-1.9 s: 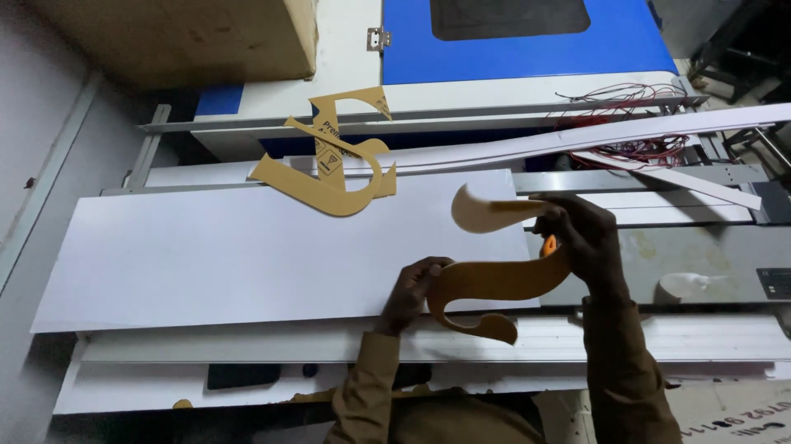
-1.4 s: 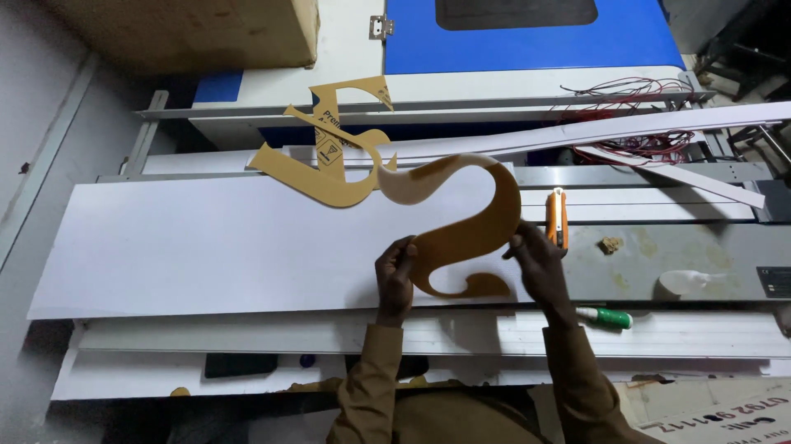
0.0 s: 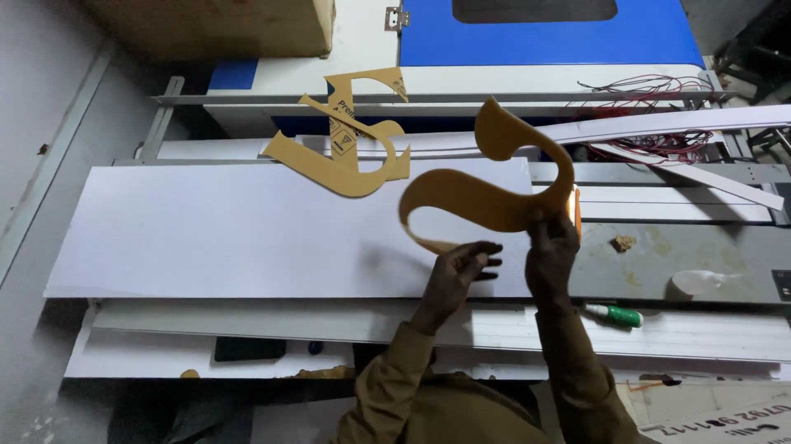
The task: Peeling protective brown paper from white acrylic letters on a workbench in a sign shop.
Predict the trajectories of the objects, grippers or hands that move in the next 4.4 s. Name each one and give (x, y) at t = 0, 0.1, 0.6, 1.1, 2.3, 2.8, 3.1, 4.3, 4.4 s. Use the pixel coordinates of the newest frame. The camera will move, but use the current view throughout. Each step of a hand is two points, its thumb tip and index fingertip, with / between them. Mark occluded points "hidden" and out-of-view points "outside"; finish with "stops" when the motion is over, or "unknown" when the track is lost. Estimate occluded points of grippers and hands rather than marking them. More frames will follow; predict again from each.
S-shaped white acrylic letter: (486, 205) (511, 204) (492, 217) (478, 179) (414, 209) (430, 216) (434, 211) (424, 228) (424, 230)
small scrap of brown paper: hidden hidden hidden hidden (460, 257) (489, 254) hidden hidden hidden
left hand: (487, 253)/(495, 242) (472, 266)/(481, 257) (440, 234)/(441, 233) (490, 270)/(486, 239) (434, 260)/(408, 237) (480, 287)/(485, 280) (429, 249)/(432, 237) (497, 273)/(480, 228) (499, 274)/(479, 228)
right hand: (536, 212)/(533, 211) (574, 194)/(569, 196) (545, 201)/(539, 199) (490, 237)/(484, 216) (498, 255)/(494, 246) (501, 250)/(497, 241) (443, 287)/(440, 251) (504, 243)/(497, 237) (507, 245)/(497, 239)

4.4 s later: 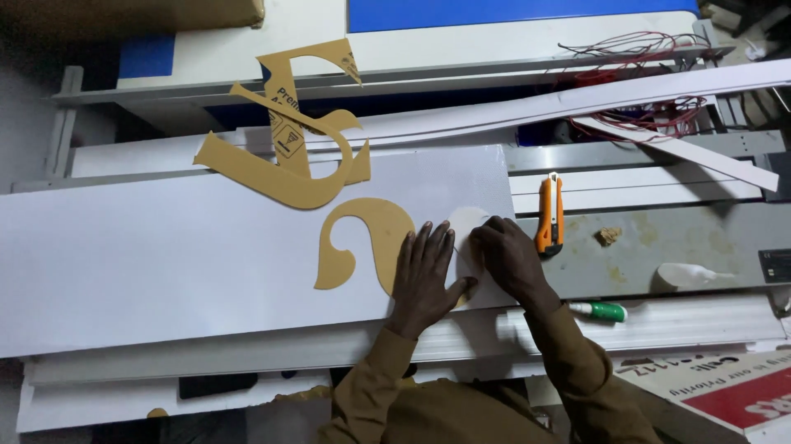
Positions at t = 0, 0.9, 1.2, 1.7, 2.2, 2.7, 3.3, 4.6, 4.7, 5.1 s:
right hand: (484, 245)/(473, 238) (483, 243)/(474, 237) (486, 240)/(479, 235) (485, 240)/(477, 235) (486, 247)/(474, 238) (487, 248)/(478, 249) (489, 239)/(477, 237) (550, 260)/(546, 256) (552, 264)/(553, 249) (488, 243)/(486, 247)

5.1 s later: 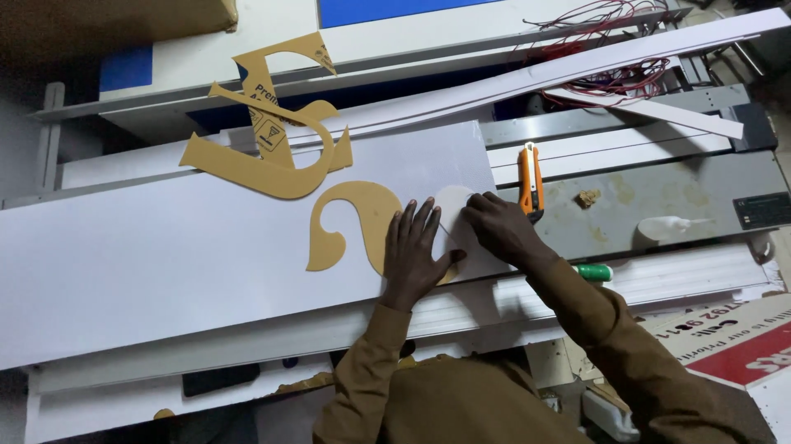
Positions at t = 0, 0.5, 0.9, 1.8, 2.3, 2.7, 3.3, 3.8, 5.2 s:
S-shaped white acrylic letter: (379, 226) (379, 224) (382, 224) (382, 224) (386, 226) (385, 225) (384, 219) (379, 226) (425, 238)
left hand: (467, 255)/(438, 210) (469, 258)/(440, 211) (468, 258)/(441, 212) (454, 242)/(437, 212) (455, 275)/(458, 268) (451, 276)/(454, 271) (441, 273)/(448, 272) (440, 264)/(445, 266) (420, 247)/(415, 221)
right hand: (473, 217)/(470, 221) (471, 212)/(475, 217) (476, 213)/(468, 209) (506, 210)/(516, 219) (486, 260)/(479, 253) (474, 258)/(467, 249) (469, 257)/(459, 244) (466, 245)/(455, 235) (461, 237)/(454, 236)

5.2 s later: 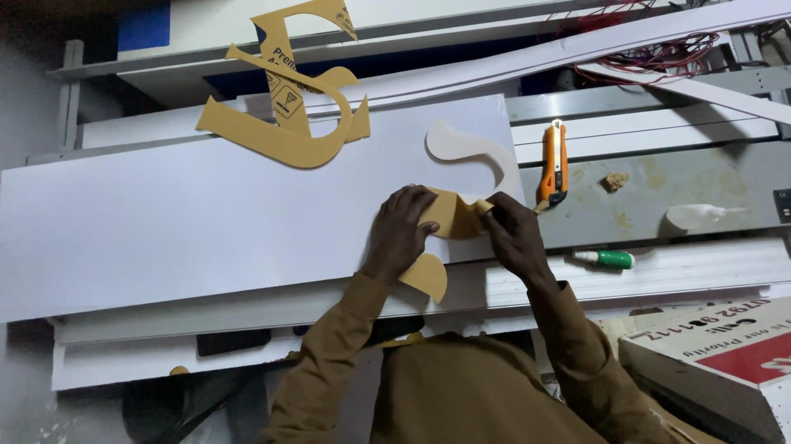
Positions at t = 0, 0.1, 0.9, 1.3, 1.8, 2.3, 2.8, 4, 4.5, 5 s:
S-shaped white acrylic letter: (445, 215) (444, 214) (439, 207) (436, 216) (433, 215) (438, 200) (473, 188) (472, 222) (483, 222) (476, 231)
large piece of brown protective paper: (465, 217) (459, 216) (441, 201) (404, 211) (379, 201) (374, 183) (407, 175) (440, 176) (393, 173) (416, 154)
left hand: (439, 224)/(435, 198) (437, 227)/(433, 191) (448, 242)/(416, 194) (428, 213)/(407, 188) (396, 192)/(403, 170) (402, 190)/(380, 166) (394, 170)/(401, 158) (458, 187)/(440, 164) (405, 170)/(403, 169) (472, 144)/(451, 151)
right hand: (483, 214)/(475, 214) (478, 218)/(467, 219) (463, 189)/(457, 198) (432, 216)/(419, 196) (419, 187)/(411, 179) (446, 182)/(443, 174) (472, 182)/(482, 172) (469, 178)/(461, 166) (536, 184)/(533, 176) (504, 202)/(502, 188)

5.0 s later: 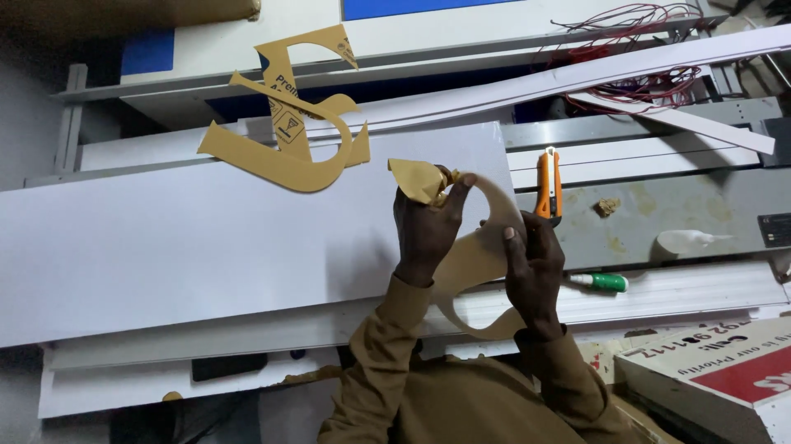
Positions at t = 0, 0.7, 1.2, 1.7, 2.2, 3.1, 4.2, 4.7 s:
S-shaped white acrylic letter: (480, 257) (479, 259) (496, 250) (480, 276) (472, 289) (541, 295) (565, 201) (434, 187)
large piece of brown protective paper: (421, 181) (430, 182) (409, 189) (460, 185) (449, 221) (444, 157) (647, 205) (620, 200)
left hand: (476, 172)/(455, 178) (474, 178)/(463, 182) (446, 185)/(442, 179) (503, 183)/(478, 198) (487, 217)/(483, 215) (441, 158)/(431, 146) (633, 217)/(617, 172) (390, 196)/(434, 165)
right hand: (506, 228)/(504, 214) (509, 175)/(491, 190) (568, 192)/(544, 195) (524, 214)/(512, 208) (525, 213)/(508, 216) (634, 248)/(609, 254) (695, 194)/(678, 204) (459, 300)/(450, 285)

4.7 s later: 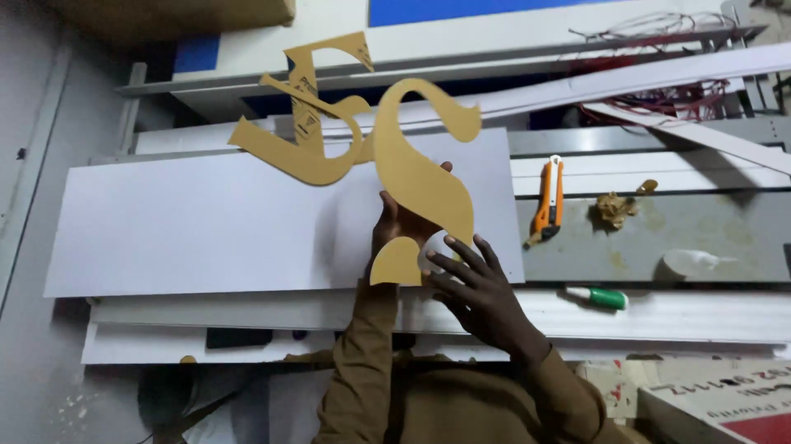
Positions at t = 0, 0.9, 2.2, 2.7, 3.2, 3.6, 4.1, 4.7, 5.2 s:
S-shaped white acrylic letter: (421, 183) (432, 160) (443, 178) (424, 181) (492, 136) (455, 154) (430, 207) (395, 221) (395, 221)
left hand: (380, 188)/(428, 162) (363, 169)/(366, 144) (422, 216)/(422, 199) (365, 180)/(379, 184) (342, 135)/(327, 98) (405, 166)/(405, 147) (313, 174)/(363, 156) (356, 177)/(342, 157) (358, 179)/(346, 171)
right hand: (436, 292)/(427, 277) (492, 199)/(492, 186) (492, 210)/(491, 199) (563, 205)/(575, 156) (502, 229)/(516, 201) (469, 218)/(470, 215) (503, 216)/(495, 196) (453, 221)/(439, 185) (381, 180)/(380, 148)

